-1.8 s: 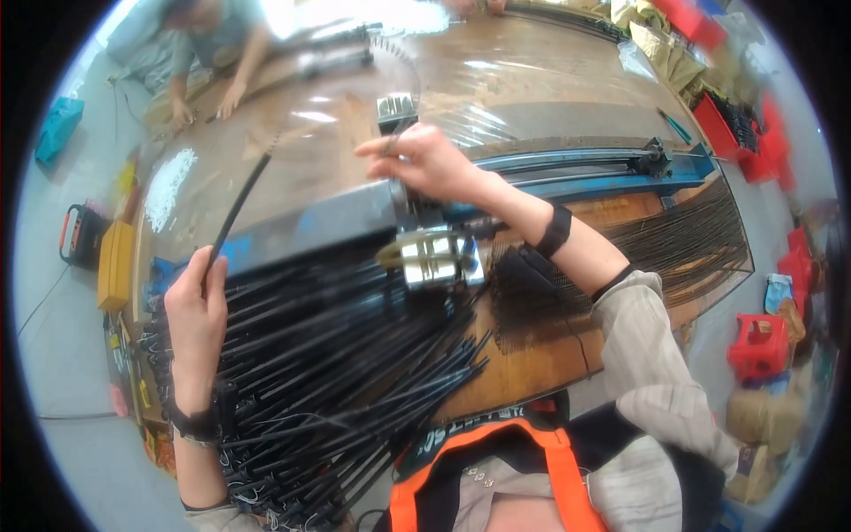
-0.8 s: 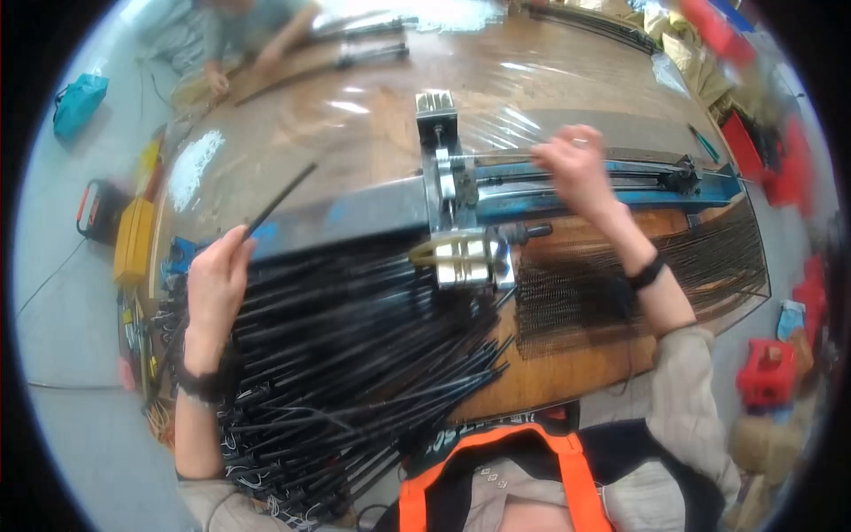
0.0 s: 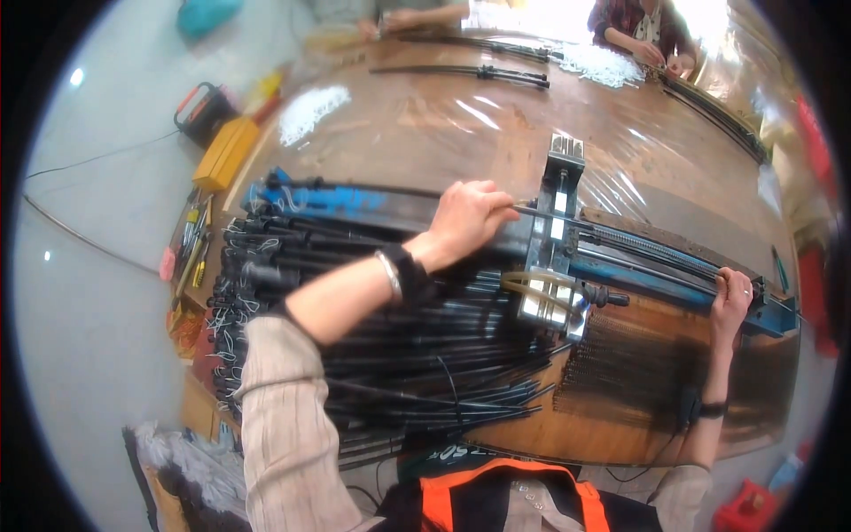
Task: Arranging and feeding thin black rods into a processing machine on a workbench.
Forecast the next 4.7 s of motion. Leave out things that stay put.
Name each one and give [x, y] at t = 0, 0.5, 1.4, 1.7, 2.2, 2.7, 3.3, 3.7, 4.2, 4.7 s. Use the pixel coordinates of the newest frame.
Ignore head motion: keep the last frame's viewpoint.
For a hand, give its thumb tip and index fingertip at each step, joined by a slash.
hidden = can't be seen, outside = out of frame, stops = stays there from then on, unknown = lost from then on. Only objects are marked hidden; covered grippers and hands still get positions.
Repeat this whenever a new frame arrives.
black rod with end fitting: [445, 198] [441, 196] [404, 126] hidden hidden hidden [448, 93] stops
black rod with end fitting: hidden hidden hidden [397, 396] [418, 380] [501, 361] [623, 271] [578, 217] [515, 221] [427, 127]
long thin coil spring: [658, 245] [605, 229] hidden hidden hidden hidden hidden hidden hidden hidden
long thin coil spring: hidden hidden hidden hidden [641, 377] [648, 372] [715, 343] [697, 325] [679, 297] [657, 185]
left hand: [515, 212]/[506, 207] [510, 206]/[498, 206] [458, 163]/[462, 155] [440, 393]/[437, 386] [495, 388]/[491, 380] [529, 371]/[542, 362] [622, 273]/[656, 274] [575, 239]/[613, 231] [516, 234]/[559, 221] [414, 132]/[420, 107]
right hand: [722, 278]/[723, 273] [642, 317]/[649, 300] [596, 328]/[612, 318] [596, 324]/[611, 321] [577, 379]/[573, 369] [583, 384]/[595, 356] [693, 324]/[715, 306] [682, 331]/[686, 312] [646, 302]/[659, 287] [623, 243]/[624, 234]

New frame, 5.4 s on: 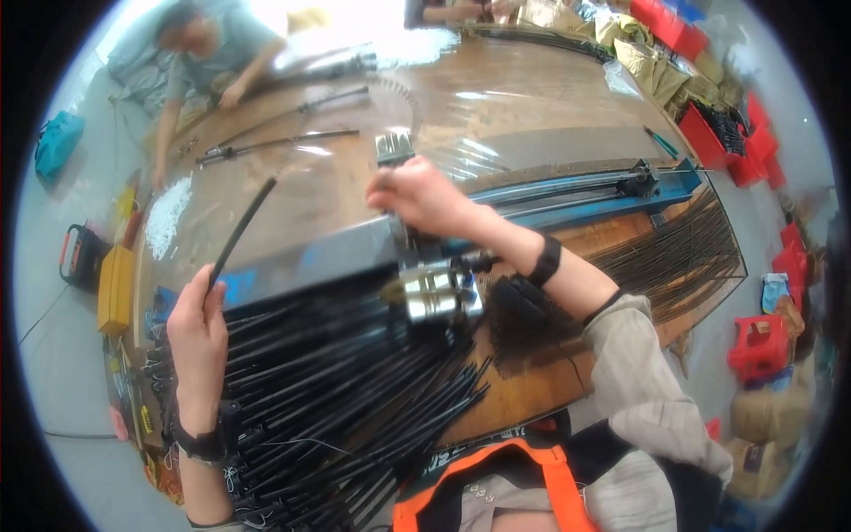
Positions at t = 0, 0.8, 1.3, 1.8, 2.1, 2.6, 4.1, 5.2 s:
black rod with end fitting: [213, 279] [267, 267] [300, 247] [307, 246] [305, 242] [310, 246] [280, 161] [280, 161]
black rod with end fitting: hidden hidden hidden hidden hidden hidden [333, 376] [483, 230]
long thin coil spring: [406, 100] [521, 184] [518, 184] [522, 189] [477, 194] hidden hidden hidden
long thin coil spring: hidden hidden hidden hidden hidden hidden [581, 321] [609, 219]
left hand: [214, 286]/[208, 267] [287, 270]/[290, 254] [361, 228]/[350, 231] [365, 231]/[352, 234] [355, 224]/[343, 231] [357, 226]/[346, 230] [371, 378]/[380, 359] [428, 238]/[465, 218]
right hand: [371, 207]/[376, 204] [578, 179]/[574, 176] [596, 178]/[598, 178] [587, 197]/[582, 181] [537, 251]/[536, 234] [488, 274]/[489, 256] [461, 357]/[447, 329] [560, 231]/[577, 199]

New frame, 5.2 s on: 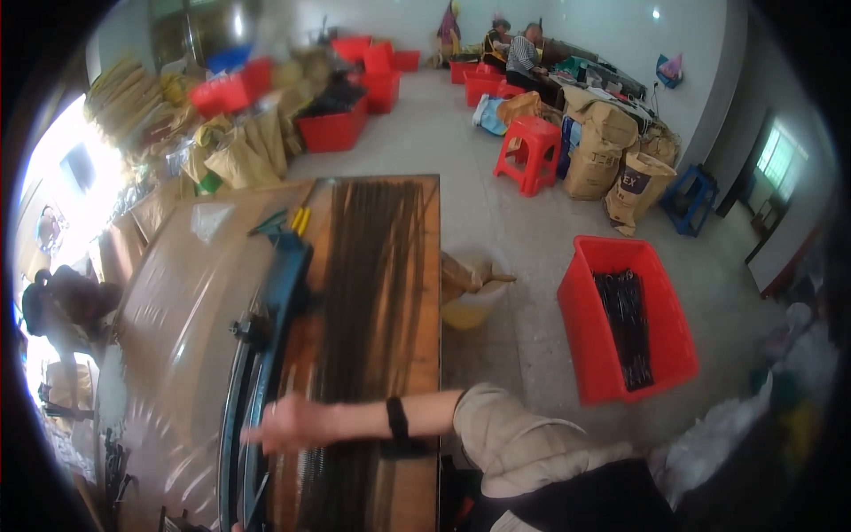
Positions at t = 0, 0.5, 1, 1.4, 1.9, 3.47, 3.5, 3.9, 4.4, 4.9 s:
black rod with end fitting: [250, 516] [257, 530] outside outside hidden hidden hidden hidden hidden outside
long thin coil spring: [279, 386] [281, 431] [277, 459] [278, 467] [228, 437] [234, 463] [235, 477] [234, 444] [233, 468] [240, 420]
left hand: outside/[235, 529] outside outside outside unknown
right hand: [273, 443]/[245, 422] [267, 497]/[262, 485] [264, 516]/[268, 513] [278, 525]/[261, 510] [252, 463]/[245, 458] [235, 417]/[234, 417] [233, 442]/[231, 443] [235, 385]/[232, 386] [228, 417]/[227, 421] [248, 347]/[244, 345]

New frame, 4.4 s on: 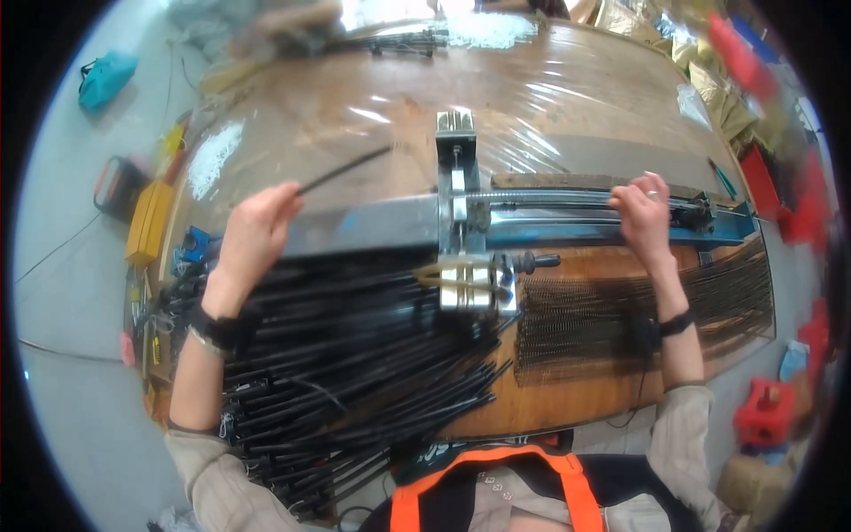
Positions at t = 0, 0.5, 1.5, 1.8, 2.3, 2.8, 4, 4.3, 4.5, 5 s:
black rod with end fitting: [270, 206] [342, 206] [358, 209] [365, 188] hidden hidden hidden hidden hidden hidden
black rod with end fitting: hidden hidden hidden hidden hidden [376, 435] [447, 387] [483, 366] [530, 246] [558, 225]
long thin coil spring: [558, 196] [588, 192] hidden hidden hidden hidden hidden hidden hidden hidden
long thin coil spring: hidden hidden hidden hidden [619, 365] [630, 364] [623, 351] [619, 332] [651, 257] [672, 261]
left hand: [301, 200]/[300, 185] [408, 204]/[393, 205] [408, 203]/[395, 207] [408, 191]/[407, 191] [325, 180]/[325, 151] [413, 429]/[406, 418] [466, 395]/[478, 376] [494, 365]/[513, 351] [511, 266]/[542, 249] [528, 240]/[571, 223]
right hand: [623, 192]/[621, 192] [672, 201]/[672, 196] [553, 272]/[553, 253] [542, 272]/[545, 250] [538, 371]/[527, 359] [529, 353]/[531, 346] [540, 369]/[535, 349] [537, 352]/[537, 327] [631, 275]/[653, 246] [630, 258]/[653, 231]

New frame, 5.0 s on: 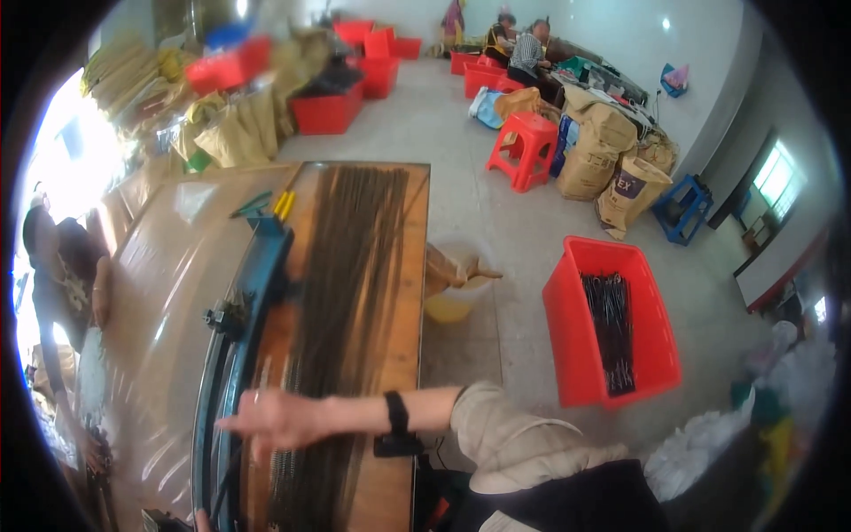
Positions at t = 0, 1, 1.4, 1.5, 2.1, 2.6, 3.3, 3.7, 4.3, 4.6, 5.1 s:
black rod with end fitting: [213, 519] hidden hidden hidden outside outside outside outside outside outside outside
long thin coil spring: [263, 386] [129, 444] [136, 513] [133, 508] [212, 436] [214, 422] hidden hidden hidden hidden hidden
right hand: [250, 443]/[227, 414] outside/[187, 530] outside outside [209, 372]/[208, 369] [219, 354]/[219, 351] [265, 497]/[248, 495] [253, 511]/[242, 512] [353, 517]/[339, 527] outside outside

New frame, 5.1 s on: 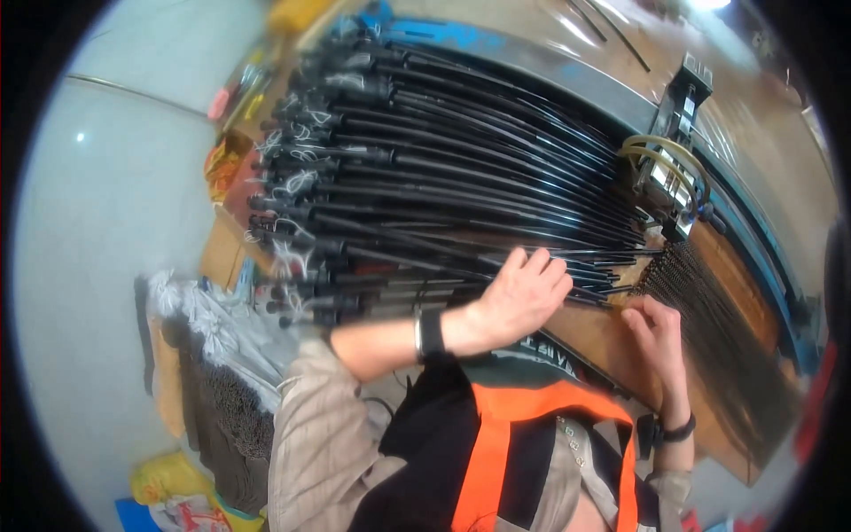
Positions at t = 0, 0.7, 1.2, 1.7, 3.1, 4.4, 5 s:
black rod with end fitting: [465, 273] [500, 278] [622, 255] [737, 191] [660, 193] [587, 216] [583, 214]
long thin coil spring: [698, 366] [712, 383] [716, 381] [762, 336] [737, 322] [719, 340] [738, 315]
left hand: [554, 300]/[552, 288] [581, 318]/[597, 304] [640, 287]/[665, 295] [725, 204]/[762, 221] [653, 209]/[691, 218] [593, 233]/[625, 228] [589, 232]/[621, 229]
right hand: [624, 313]/[628, 308] [653, 324]/[646, 331] [661, 324]/[682, 300] [758, 323]/[774, 320] [773, 320]/[771, 327] [772, 341]/[766, 334] [781, 334]/[781, 325]

